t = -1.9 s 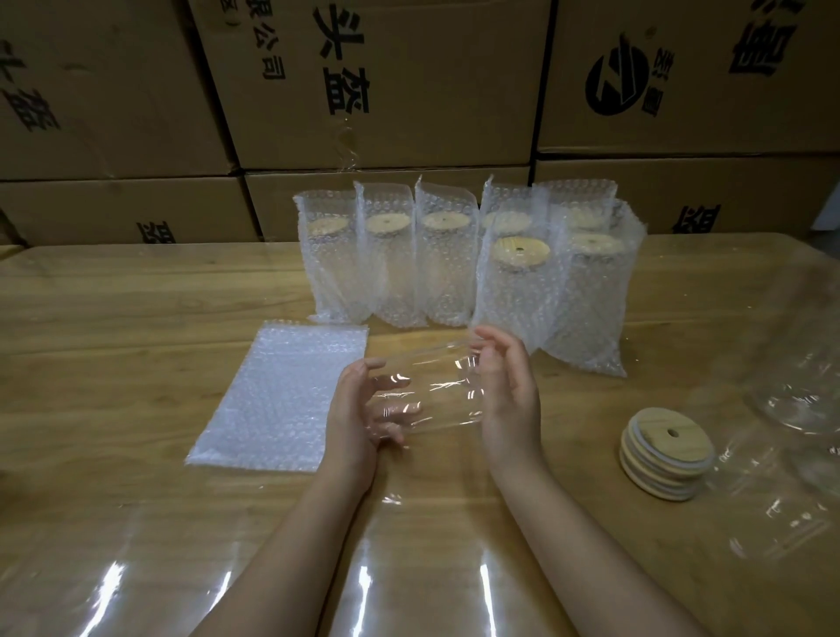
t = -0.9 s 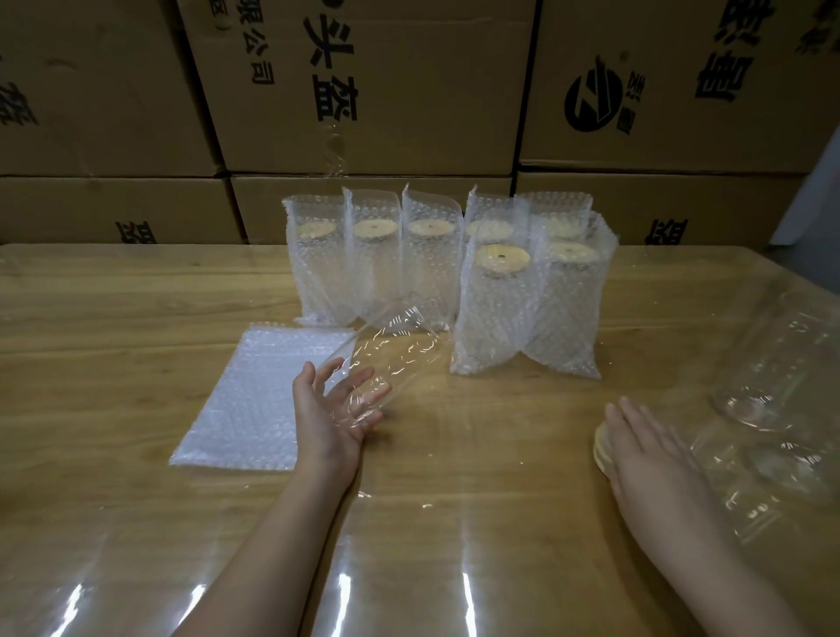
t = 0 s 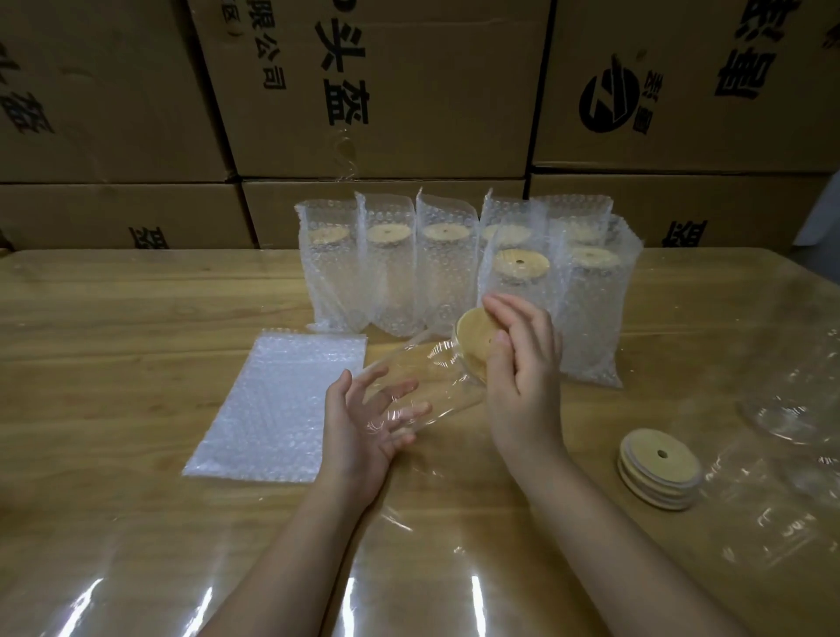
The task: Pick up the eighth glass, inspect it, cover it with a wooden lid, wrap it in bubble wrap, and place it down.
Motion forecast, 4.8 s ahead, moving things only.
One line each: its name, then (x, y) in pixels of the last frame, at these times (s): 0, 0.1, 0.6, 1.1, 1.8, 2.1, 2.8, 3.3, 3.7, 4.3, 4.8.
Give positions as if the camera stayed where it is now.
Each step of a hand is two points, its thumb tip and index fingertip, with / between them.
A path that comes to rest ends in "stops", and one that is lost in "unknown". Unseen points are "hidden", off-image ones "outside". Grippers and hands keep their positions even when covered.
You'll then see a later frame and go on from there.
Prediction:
clear drinking glass: (423, 381) (411, 378) (409, 384) (478, 375) (458, 396) (465, 396) (467, 389) stops
round wooden lid: (479, 339) (461, 333) (452, 352) (508, 309) (460, 334) (465, 331) (467, 323) (459, 326) stops
bubble wrap bag: (278, 406) (278, 406) (278, 406) (278, 406) (278, 406) (276, 398) (352, 297) (461, 289) (429, 255) (337, 233) (481, 317)
left hand: (357, 366)/(399, 368) (355, 366)/(396, 370) (359, 370)/(403, 378) (469, 421)/(446, 366) (487, 449)/(446, 364) (372, 399)/(361, 380) (308, 293)/(307, 299) (344, 269)/(391, 268) (370, 256)/(328, 183) (266, 241)/(271, 231) (400, 359)/(420, 346)
right hand: (499, 331)/(484, 298) (476, 333)/(467, 295) (453, 342)/(451, 309) (476, 306)/(473, 284) (427, 345)/(439, 302) (433, 349)/(439, 299) (450, 332)/(444, 295) (502, 321)/(499, 285) (529, 263)/(501, 309) (501, 284)/(483, 294) (547, 290)/(520, 304)

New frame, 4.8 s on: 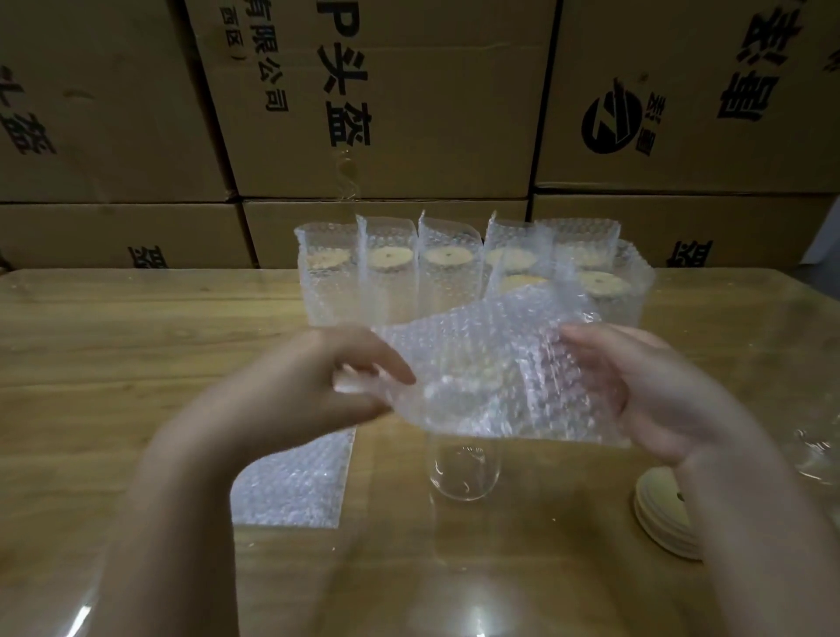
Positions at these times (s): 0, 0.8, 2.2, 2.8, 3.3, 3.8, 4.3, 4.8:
bubble wrap bag: (492, 368) (415, 403) hidden hidden (418, 354) (405, 363) (433, 398) (406, 372)
left hand: (403, 401)/(424, 386) (446, 300)/(415, 326) unknown
right hand: (560, 327)/(529, 339) (404, 332)/(439, 347) unknown

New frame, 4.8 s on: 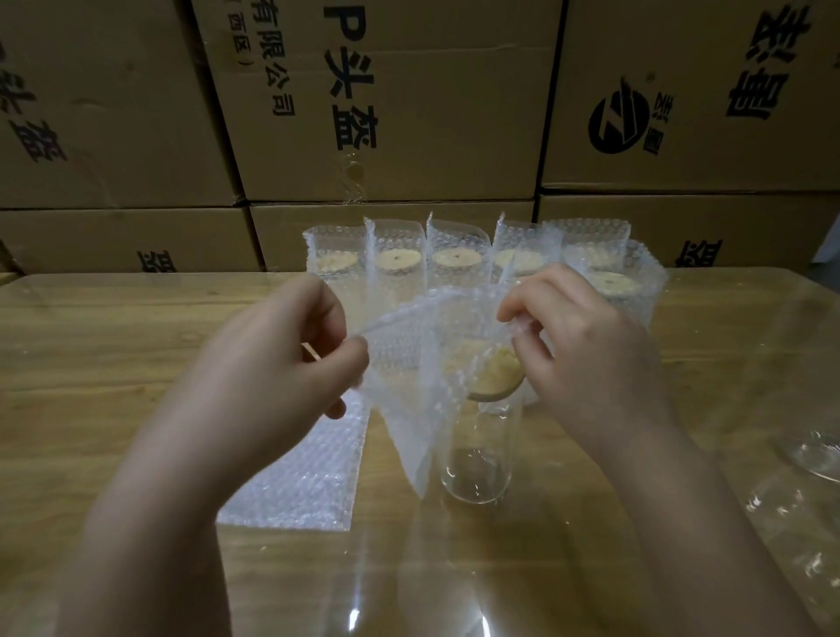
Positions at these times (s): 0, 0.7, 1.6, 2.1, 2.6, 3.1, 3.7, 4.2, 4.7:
clear drinking glass: (478, 444) (477, 436) (473, 291) (465, 314) (484, 403) (480, 430) (489, 439) (471, 426) (477, 423)
round wooden lid: (483, 369) (478, 368) (589, 262) (517, 292) (493, 339) (483, 363) (503, 379) (472, 363) (482, 358)
bubble wrap bag: (427, 374) (383, 373) (368, 401) (413, 391) (477, 433) (475, 440) (487, 442) (468, 412) (470, 413)
left hand: (369, 339)/(345, 347) (351, 299)/(352, 298) (348, 315)/(352, 318) (407, 303)/(404, 313) (435, 335)/(438, 317) (450, 339)/(438, 313) (451, 384)/(457, 293) (402, 311)/(409, 299) (450, 356)/(440, 355)
right hand: (525, 319)/(505, 322) (441, 429)/(479, 371) (551, 251)/(567, 259) (459, 329)/(516, 290) (453, 387)/(488, 337) (456, 378)/(476, 360) (518, 324)/(516, 340) (530, 301)/(521, 298) (547, 332)/(521, 337)

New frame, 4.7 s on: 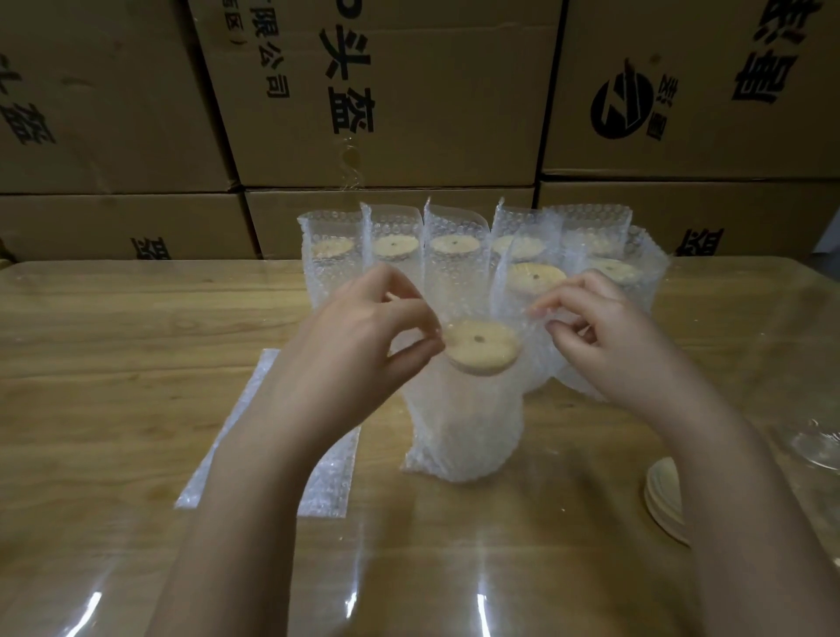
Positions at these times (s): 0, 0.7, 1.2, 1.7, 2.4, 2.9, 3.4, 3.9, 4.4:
clear drinking glass: (472, 410) (455, 396) (458, 403) (460, 412) (458, 410) (444, 393) (410, 344) (465, 328) (462, 331)
round wooden lid: (479, 344) (455, 323) (457, 334) (461, 347) (459, 344) (432, 322) (393, 285) (472, 271) (468, 273)
bubble wrap bag: (466, 401) (454, 385) (456, 389) (457, 397) (458, 394) (440, 378) (401, 335) (462, 317) (457, 319)
left hand: (446, 342)/(437, 342) (389, 296)/(382, 299) (391, 321)/(389, 319) (396, 335)/(400, 330) (433, 443)/(435, 341) (438, 416)/(433, 355) (428, 353)/(400, 315) (485, 337)/(436, 286) (477, 348)/(438, 334)
right hand: (546, 319)/(519, 324) (534, 292)/(524, 295) (522, 302)/(514, 307) (516, 318)/(509, 326) (529, 313)/(532, 303) (520, 301)/(515, 306) (460, 384)/(455, 406) (460, 383)/(453, 408) (450, 390)/(446, 413)

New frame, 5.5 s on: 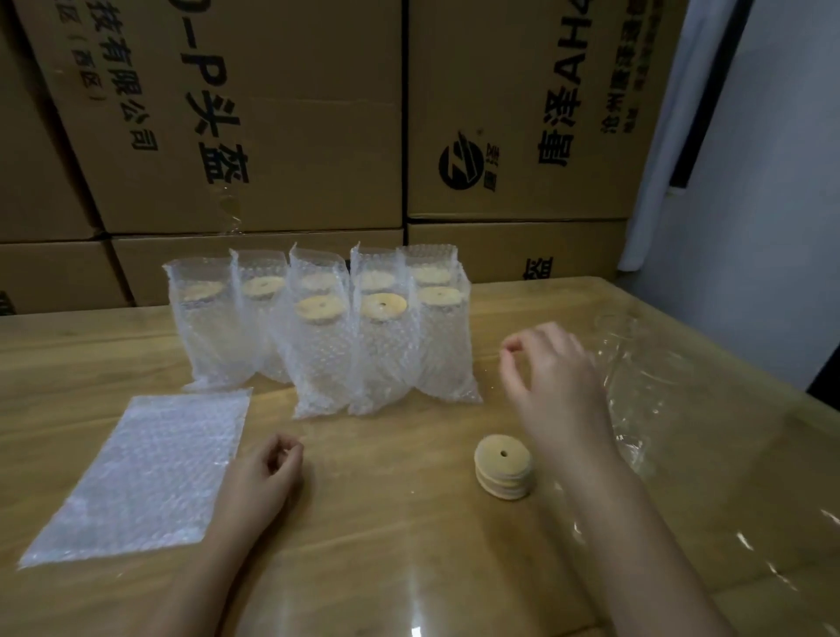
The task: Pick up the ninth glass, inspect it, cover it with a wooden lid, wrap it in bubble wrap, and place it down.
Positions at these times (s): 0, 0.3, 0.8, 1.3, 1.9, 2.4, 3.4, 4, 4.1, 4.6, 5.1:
clear drinking glass: (650, 414) (640, 413) (412, 346) (328, 422) (353, 452) (354, 452) (356, 459) (350, 450) (350, 448) (350, 451) (318, 461)
left hand: (297, 447)/(300, 459) (297, 448)/(302, 460) (293, 418)/(318, 424) (263, 406)/(295, 410) (317, 443)/(303, 405) (299, 432)/(313, 421) (300, 431)/(316, 426) (302, 442)/(289, 409) (303, 439)/(297, 408) (306, 440)/(306, 408) (269, 423)/(294, 421)
right hand: (506, 354)/(504, 350) (622, 394)/(625, 357) (438, 360)/(429, 307) (368, 428)/(377, 391) (405, 414)/(408, 379) (412, 396)/(386, 389) (414, 405)/(384, 394) (414, 409)/(396, 393) (406, 415)/(398, 392) (387, 424)/(383, 416) (342, 500)/(329, 447)

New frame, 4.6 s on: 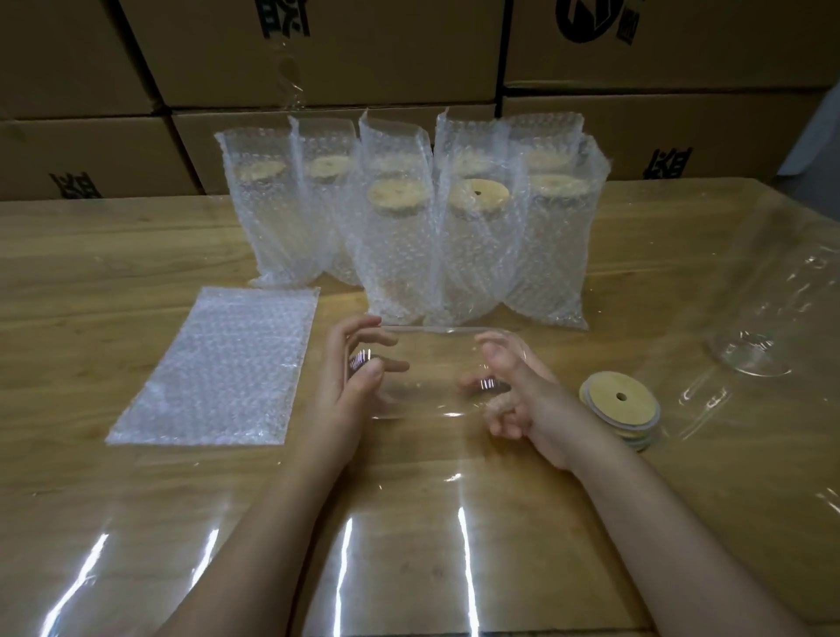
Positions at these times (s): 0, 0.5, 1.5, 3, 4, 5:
clear drinking glass: (430, 373) (392, 378) (462, 370) (394, 369) (380, 350) (459, 376)
left hand: (379, 355)/(379, 316) (336, 329)/(364, 330) (445, 363)/(430, 312) (362, 324)/(362, 291) (382, 333)/(307, 290) (428, 408)/(436, 321)
right hand: (479, 346)/(468, 334) (418, 425)/(408, 367) (468, 343)/(514, 302) (400, 399)/(414, 331) (437, 367)/(406, 353) (492, 343)/(478, 298)

